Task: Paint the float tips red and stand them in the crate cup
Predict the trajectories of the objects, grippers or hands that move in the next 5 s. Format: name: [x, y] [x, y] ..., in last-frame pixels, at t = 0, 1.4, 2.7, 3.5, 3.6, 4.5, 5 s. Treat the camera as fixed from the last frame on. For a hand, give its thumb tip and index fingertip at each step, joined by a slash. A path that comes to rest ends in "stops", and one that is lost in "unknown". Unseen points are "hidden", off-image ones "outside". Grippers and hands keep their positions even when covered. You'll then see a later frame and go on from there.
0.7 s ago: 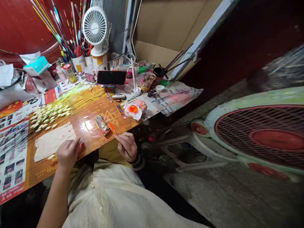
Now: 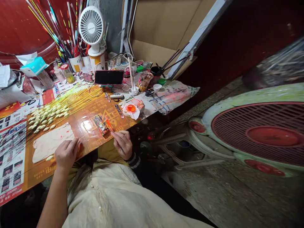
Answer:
paintbrush with red-orange tip: [115, 136] [116, 136] [117, 134] [119, 135] [118, 136] [107, 144] [108, 143]
right hand: [113, 141]/[109, 133] [113, 141]/[110, 134] [117, 138]/[113, 131] [118, 138]/[115, 132] [119, 139]/[115, 133] [108, 148]/[103, 142] [110, 146]/[105, 140]

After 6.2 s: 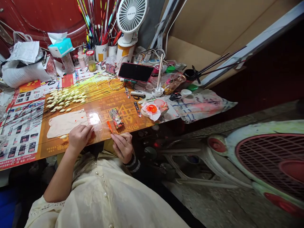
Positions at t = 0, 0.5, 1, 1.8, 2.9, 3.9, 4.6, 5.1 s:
paintbrush with red-orange tip: [114, 137] [112, 140] [107, 141] [106, 142] [104, 143] [102, 145] [103, 145] [99, 146]
thin fishing float with cream body: [82, 132] [81, 132] [81, 133] [81, 133] [81, 134] [72, 135] stops
left hand: [92, 129]/[92, 127] [92, 129]/[93, 127] [93, 130]/[93, 128] [92, 130]/[93, 129] [92, 130]/[92, 128] [76, 136]/[78, 132] stops
right hand: [115, 142]/[112, 135] [114, 145]/[110, 138] [110, 145]/[105, 139] [108, 147]/[104, 141] [106, 147]/[102, 141] [105, 151]/[98, 145] [106, 150]/[100, 145] [101, 150]/[96, 144]

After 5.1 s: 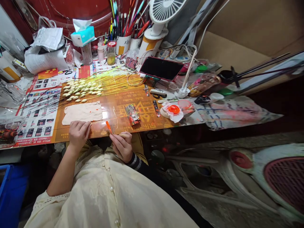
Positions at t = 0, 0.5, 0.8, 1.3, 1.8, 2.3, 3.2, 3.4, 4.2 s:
paintbrush with red-orange tip: [113, 137] [111, 136] [112, 136] [107, 140] [105, 138] [106, 138] [100, 140] [100, 139] [99, 142]
left hand: [89, 127]/[91, 123] [89, 126]/[91, 123] [89, 126]/[91, 123] [89, 127]/[91, 124] [89, 127]/[91, 123] [89, 127]/[91, 123] [86, 129]/[87, 124] stops
right hand: [114, 142]/[110, 136] [113, 141]/[109, 134] [113, 141]/[111, 134] [108, 144]/[104, 138] [106, 143]/[103, 136] [108, 143]/[104, 136] [102, 146]/[97, 139] [103, 145]/[97, 138] [101, 146]/[95, 141]

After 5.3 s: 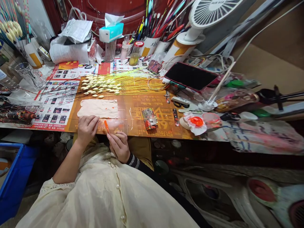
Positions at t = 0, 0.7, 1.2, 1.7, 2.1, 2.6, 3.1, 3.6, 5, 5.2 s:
paintbrush with red-orange tip: [110, 137] [104, 136] [103, 135] [103, 135] [104, 135] [105, 136] [109, 142] [110, 146] [105, 138] [110, 137]
thin fishing float with cream body: [94, 119] [93, 120] [93, 119] [93, 119] [93, 119] [93, 120] [94, 123] outside hidden hidden
left hand: [97, 122]/[100, 117] [95, 123]/[97, 117] [95, 124]/[97, 117] [95, 123]/[97, 117] [95, 123]/[97, 117] [95, 123]/[97, 117] [93, 126]/[99, 118] outside [27, 125]/[26, 124] [75, 101]/[77, 101]
right hand: [111, 142]/[108, 135] [106, 141]/[101, 134] [106, 141]/[101, 134] [105, 141]/[100, 134] [106, 141]/[100, 134] [107, 142]/[103, 135] [110, 146]/[106, 141] [109, 146]/[105, 145] [109, 143]/[104, 137] [113, 143]/[108, 137]

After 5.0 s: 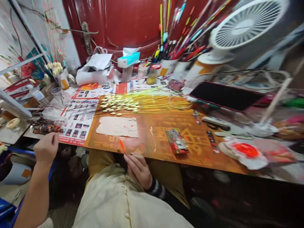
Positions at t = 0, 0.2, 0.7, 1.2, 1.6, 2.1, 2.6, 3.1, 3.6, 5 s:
paintbrush with red-orange tip: [126, 158] [132, 157] [149, 155] [150, 156] [161, 147] [166, 151] [162, 149] [163, 149] [162, 149] outside
thin fishing float with cream body: hidden hidden hidden [116, 106] [129, 132] [115, 138] [113, 139] [113, 139] [112, 139] [137, 134]
left hand: [57, 136]/[56, 135] [97, 117]/[98, 117] [112, 107]/[112, 109] [113, 109]/[113, 110] [112, 133]/[114, 132] [86, 136]/[92, 132] [84, 137]/[89, 134] [84, 137]/[89, 134] [83, 137]/[88, 134] [152, 137]/[155, 133]
right hand: [130, 164]/[126, 156] [135, 164]/[130, 157] [150, 163]/[148, 154] [151, 163]/[150, 155] [157, 154]/[160, 146] [161, 154]/[165, 144] [158, 153]/[161, 145] [158, 154]/[161, 145] [157, 154]/[161, 146] outside/[298, 160]

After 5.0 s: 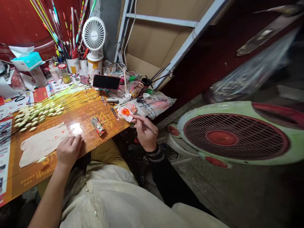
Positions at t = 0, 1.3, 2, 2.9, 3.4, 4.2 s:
paintbrush with red-orange tip: [138, 119] [146, 115] [147, 115] [114, 138] stops
right hand: [138, 122]/[134, 117] [142, 113]/[137, 114] [145, 112]/[139, 112] [114, 141]/[110, 136] stops

